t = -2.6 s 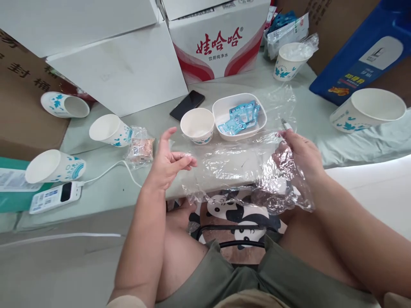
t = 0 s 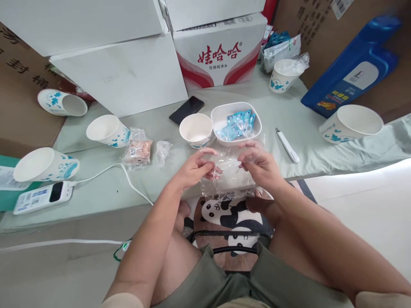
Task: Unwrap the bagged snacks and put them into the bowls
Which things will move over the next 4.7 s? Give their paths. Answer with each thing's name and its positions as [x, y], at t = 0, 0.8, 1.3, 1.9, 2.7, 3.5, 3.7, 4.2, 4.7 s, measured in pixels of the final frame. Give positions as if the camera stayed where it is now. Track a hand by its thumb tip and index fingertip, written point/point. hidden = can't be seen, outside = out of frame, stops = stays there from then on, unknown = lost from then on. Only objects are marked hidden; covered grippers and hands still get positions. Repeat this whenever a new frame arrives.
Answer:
clear plastic wrap sheet: [228, 174] [228, 167] [227, 163] [233, 167] [232, 171] [221, 132] [192, 130] stops
left hand: [221, 165]/[217, 157] [213, 159]/[209, 145] [215, 158]/[211, 156] [206, 155]/[209, 161] [230, 173]/[233, 162] [188, 147]/[189, 149] [164, 144]/[165, 146] [169, 158]/[170, 143] [167, 151]/[161, 137]
right hand: [238, 162]/[237, 163] [242, 159]/[243, 158] [237, 158]/[243, 157] [254, 161]/[247, 166] [234, 172]/[233, 174] [229, 128]/[223, 122] [199, 124]/[195, 125] [189, 132]/[193, 132] [222, 156]/[222, 150]

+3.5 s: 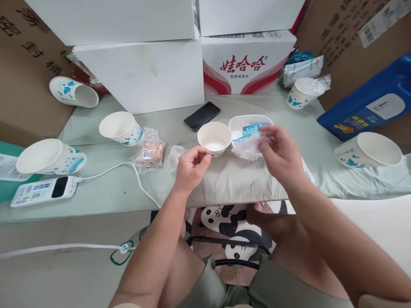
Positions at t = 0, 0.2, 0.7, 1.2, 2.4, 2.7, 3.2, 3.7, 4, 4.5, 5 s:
clear plastic wrap sheet: [247, 145] [213, 137] [209, 139] [215, 139] stops
small crumpled plastic wad: [176, 157] [178, 157] [183, 158] [191, 159] hidden hidden hidden hidden hidden hidden hidden
clear plastic snack wrap: [150, 151] [150, 151] [150, 151] [150, 151] [157, 145] [177, 147] [181, 148] [172, 146] [180, 152] [227, 185] [235, 183]
beige and red snack packet: [151, 153] [151, 153] [151, 153] [151, 153] [156, 149] [177, 151] [178, 156] [171, 149] [178, 153] [229, 182] [238, 184]
left hand: [212, 156]/[211, 158] [185, 150]/[186, 152] [184, 163]/[187, 147] [190, 159]/[186, 144] [150, 147]/[139, 142] [155, 144]/[157, 137] [164, 153]/[162, 146] [158, 150]/[171, 144] [166, 151]/[178, 147] [221, 181]/[222, 174] [223, 172]/[224, 173]
right hand: [256, 143]/[251, 136] [221, 133]/[216, 133] [207, 138]/[212, 139] [246, 170]/[246, 163] [264, 161]/[258, 159] [248, 181]/[244, 177] [191, 175]/[188, 160] [176, 162]/[179, 141] [182, 167]/[183, 150] [228, 192]/[234, 169] [236, 185]/[238, 171]

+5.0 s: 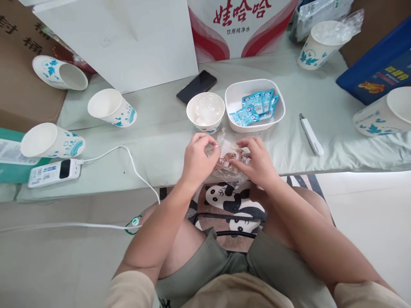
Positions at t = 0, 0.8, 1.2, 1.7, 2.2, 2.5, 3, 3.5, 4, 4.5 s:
clear plastic snack wrap: [230, 159] [235, 151] [243, 152] [246, 153] [244, 149] [238, 146] [243, 142] [239, 149] [237, 147] [241, 150]
beige and red snack packet: [232, 159] [235, 153] [241, 151] [246, 155] [243, 148] [237, 144] [243, 145] [239, 151] [237, 147] [240, 150]
left hand: [215, 147]/[216, 148] [215, 138]/[216, 140] [221, 137]/[222, 137] [235, 154]/[245, 148] [215, 148]/[213, 144] [228, 157]/[236, 153] [245, 164]/[246, 153] [233, 161]/[234, 162] [232, 166]/[234, 141] [234, 156]/[235, 134]
right hand: [231, 160]/[233, 145] [257, 143]/[252, 143] [263, 142]/[258, 137] [267, 168]/[255, 155] [253, 158]/[251, 158] [247, 178]/[240, 158] [244, 159]/[241, 156] [245, 145]/[246, 143] [242, 153]/[243, 126] [247, 153]/[244, 138]

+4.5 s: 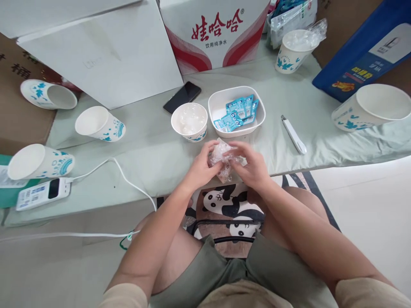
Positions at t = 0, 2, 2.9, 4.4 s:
clear plastic snack wrap: [223, 157] [225, 132] [236, 151] [235, 150]
beige and red snack packet: [223, 157] [224, 130] [236, 152] [243, 152]
white utility knife: [294, 135] [236, 152] [287, 131] [292, 137]
left hand: [221, 162]/[221, 141] [225, 143]/[220, 139] [234, 163]/[226, 144] [193, 147]/[188, 135]
right hand: [232, 159]/[227, 145] [239, 168]/[235, 168] [294, 136]/[295, 128] [285, 129]/[278, 125]

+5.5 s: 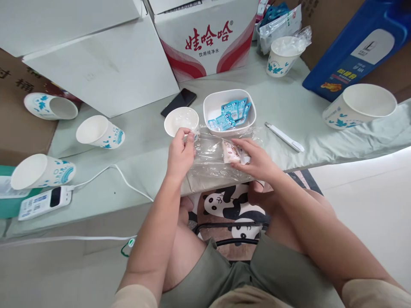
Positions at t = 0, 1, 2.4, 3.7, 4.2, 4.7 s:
clear plastic snack wrap: [220, 154] [213, 159] [205, 162] [218, 156] [224, 159] [216, 165]
beige and red snack packet: [234, 152] [261, 144] [223, 113] stops
left hand: [192, 134]/[194, 137] [175, 133]/[174, 138] [162, 129]/[160, 131] [187, 145]/[185, 144] [168, 135]/[174, 146] [186, 157]/[188, 144]
right hand: [232, 162]/[228, 142] [255, 151]/[247, 134] [236, 144]/[237, 145] [252, 134]/[251, 134] [272, 134]/[267, 140] [255, 164]/[250, 150]

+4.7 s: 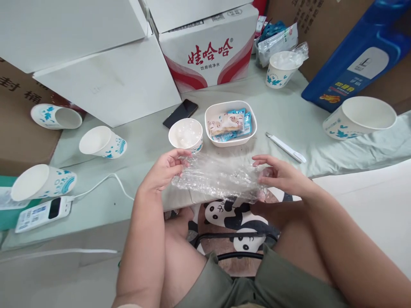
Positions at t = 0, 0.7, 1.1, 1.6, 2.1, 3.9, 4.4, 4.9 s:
clear plastic snack wrap: [218, 177] [224, 173] [229, 177] [231, 174] [227, 166] [185, 132] hidden hidden
left hand: [188, 169]/[190, 156] [214, 166]/[216, 156] [218, 157]/[216, 156] [211, 163]/[215, 164] [223, 167]/[223, 163] [171, 148]/[168, 145] [170, 148]/[168, 149] [139, 153]/[140, 153]
right hand: [258, 176]/[253, 161] [227, 165]/[227, 165] [239, 164]/[237, 160] [244, 158]/[246, 145] [233, 168]/[234, 161] [194, 124]/[190, 116] unknown

